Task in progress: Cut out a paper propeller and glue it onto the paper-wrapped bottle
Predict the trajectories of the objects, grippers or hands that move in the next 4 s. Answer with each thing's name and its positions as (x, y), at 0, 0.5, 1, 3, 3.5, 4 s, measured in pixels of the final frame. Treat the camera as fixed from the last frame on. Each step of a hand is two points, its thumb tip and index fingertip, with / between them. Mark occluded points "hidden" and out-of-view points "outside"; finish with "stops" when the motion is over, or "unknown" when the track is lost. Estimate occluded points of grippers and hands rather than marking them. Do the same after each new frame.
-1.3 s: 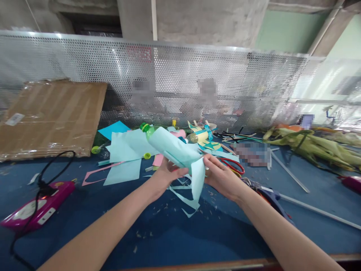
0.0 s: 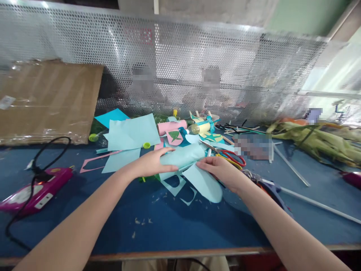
light blue paper propeller cutout: (203, 182) (198, 182) (200, 180) (208, 162) (228, 150) (210, 166)
left hand: (177, 169)/(176, 150) (182, 171)/(177, 151) (184, 168)/(176, 153) (184, 159)/(179, 148) (175, 159)/(172, 152) (176, 159)/(178, 157)
right hand: (195, 164)/(200, 171) (193, 165)/(203, 173) (194, 165)/(200, 171) (201, 153)/(203, 155) (219, 136)/(221, 144) (202, 154)/(203, 160)

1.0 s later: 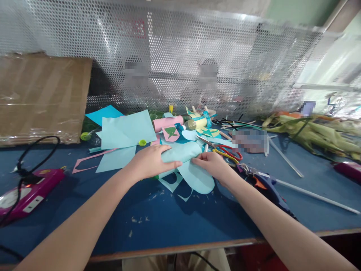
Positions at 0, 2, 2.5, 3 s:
light blue paper propeller cutout: (197, 176) (204, 158) (224, 145) (207, 161)
left hand: (181, 164)/(172, 149) (180, 156)/(175, 145) (171, 155)/(168, 148) (172, 156)/(174, 154)
right hand: (191, 161)/(197, 166) (197, 149)/(200, 151) (216, 131)/(218, 138) (198, 149)/(200, 156)

